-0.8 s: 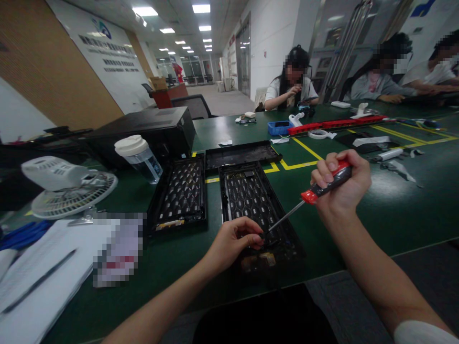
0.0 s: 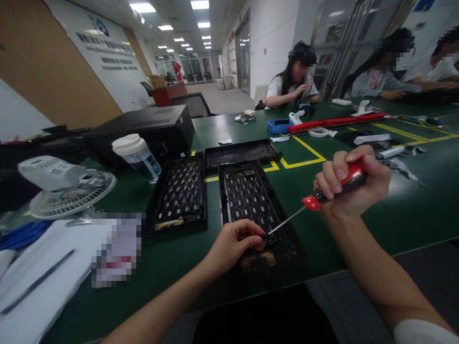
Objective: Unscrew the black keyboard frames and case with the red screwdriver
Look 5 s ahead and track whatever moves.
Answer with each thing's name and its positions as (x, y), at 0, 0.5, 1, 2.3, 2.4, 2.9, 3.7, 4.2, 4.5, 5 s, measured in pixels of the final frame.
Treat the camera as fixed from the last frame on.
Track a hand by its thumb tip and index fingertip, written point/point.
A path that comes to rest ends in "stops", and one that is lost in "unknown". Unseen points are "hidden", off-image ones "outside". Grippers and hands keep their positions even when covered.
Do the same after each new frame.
red and black screwdriver: (321, 197) (325, 201) (326, 204) (315, 206) (314, 207) (306, 208) (301, 208) (302, 208) (300, 208) (297, 211)
left hand: (265, 240)/(262, 237) (263, 242)/(263, 239) (263, 240)/(263, 239) (233, 214)/(236, 211) stops
right hand: (363, 153)/(357, 165) (375, 158)/(364, 170) (382, 160)/(367, 174) (334, 163)/(333, 177) (329, 164)/(329, 179) (316, 167)/(317, 180) (312, 169)/(311, 181) (312, 168)/(311, 182) (310, 169)/(308, 181) (306, 173)/(305, 186)

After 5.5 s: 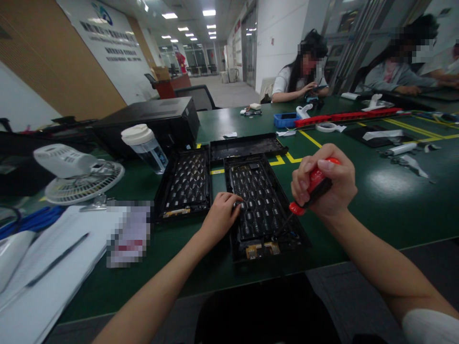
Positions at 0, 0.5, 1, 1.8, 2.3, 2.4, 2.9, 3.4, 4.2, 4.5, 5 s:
red and black screwdriver: (308, 197) (309, 199) (299, 205) (294, 198) (304, 191) (307, 191) (320, 188) (322, 191) (318, 192) (308, 196) (306, 200)
left hand: (239, 205)/(242, 203) (239, 205)/(242, 203) (239, 205)/(242, 203) (243, 207)/(247, 205) (269, 238)/(264, 229) (268, 237)/(266, 229) (270, 233)/(262, 224) (268, 232)/(263, 226) (249, 211)/(249, 203) (235, 204)/(239, 197) (235, 205)/(239, 198)
right hand: (319, 160)/(318, 172) (321, 166)/(320, 178) (293, 174)/(297, 183) (297, 167)/(301, 178) (330, 142)/(331, 165) (340, 139)/(339, 166) (379, 129)/(371, 161) (392, 135)/(376, 166) (374, 143)/(364, 169) (329, 160)/(328, 178) (323, 160)/(322, 179)

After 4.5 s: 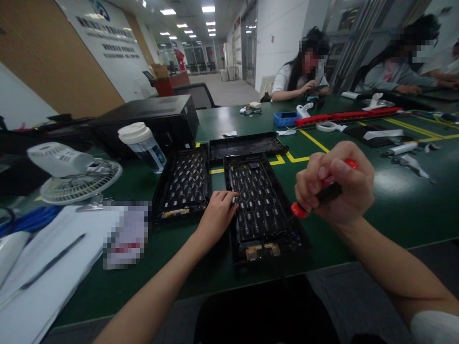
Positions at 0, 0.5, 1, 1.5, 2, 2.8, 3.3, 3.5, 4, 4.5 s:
red and black screwdriver: (313, 199) (310, 202) (308, 203) (301, 210) (283, 207) (282, 202) stops
right hand: (335, 161)/(334, 180) (329, 161)/(327, 181) (326, 166)/(324, 184) (313, 186)/(309, 197) (290, 185)/(269, 187) (297, 177)/(270, 177) (270, 192)/(285, 176) (297, 175)/(274, 172) (280, 190)/(282, 181) (296, 168)/(265, 174)

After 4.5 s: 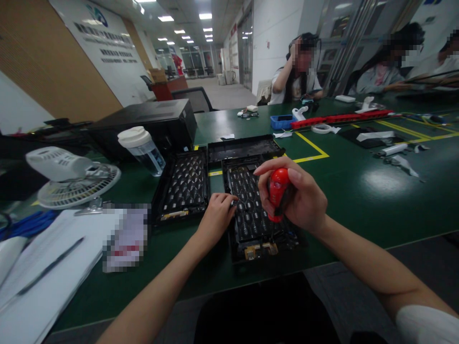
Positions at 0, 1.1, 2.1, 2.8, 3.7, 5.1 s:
right hand: (289, 168)/(261, 174) (282, 174)/(261, 176) (273, 187)/(266, 180) (283, 184)/(264, 184) (283, 184)/(271, 177) (280, 194)/(282, 180)

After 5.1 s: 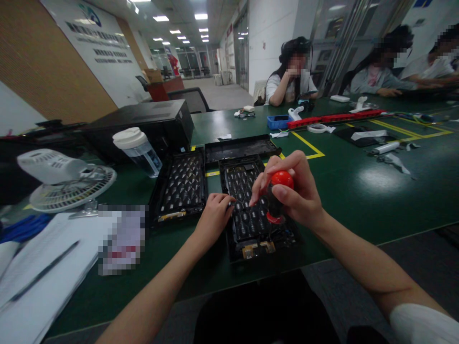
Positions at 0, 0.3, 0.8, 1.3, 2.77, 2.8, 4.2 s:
right hand: (274, 192)/(276, 178) (268, 187)/(282, 174) (287, 171)/(263, 172) (283, 182)/(272, 175) (291, 180)/(273, 174) (291, 181)/(274, 174) (285, 180)/(269, 174)

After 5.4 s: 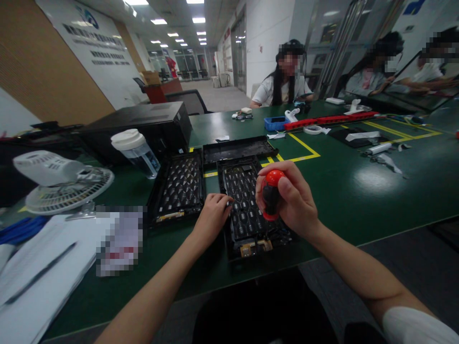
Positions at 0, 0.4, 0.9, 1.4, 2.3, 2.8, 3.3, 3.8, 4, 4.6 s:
right hand: (279, 181)/(264, 176) (266, 188)/(278, 177) (283, 179)/(261, 170) (272, 191)/(264, 176) (280, 184)/(270, 178) (278, 180)/(259, 163) (275, 189)/(265, 174) (267, 193)/(276, 175) (264, 190)/(278, 174) (286, 184)/(276, 174)

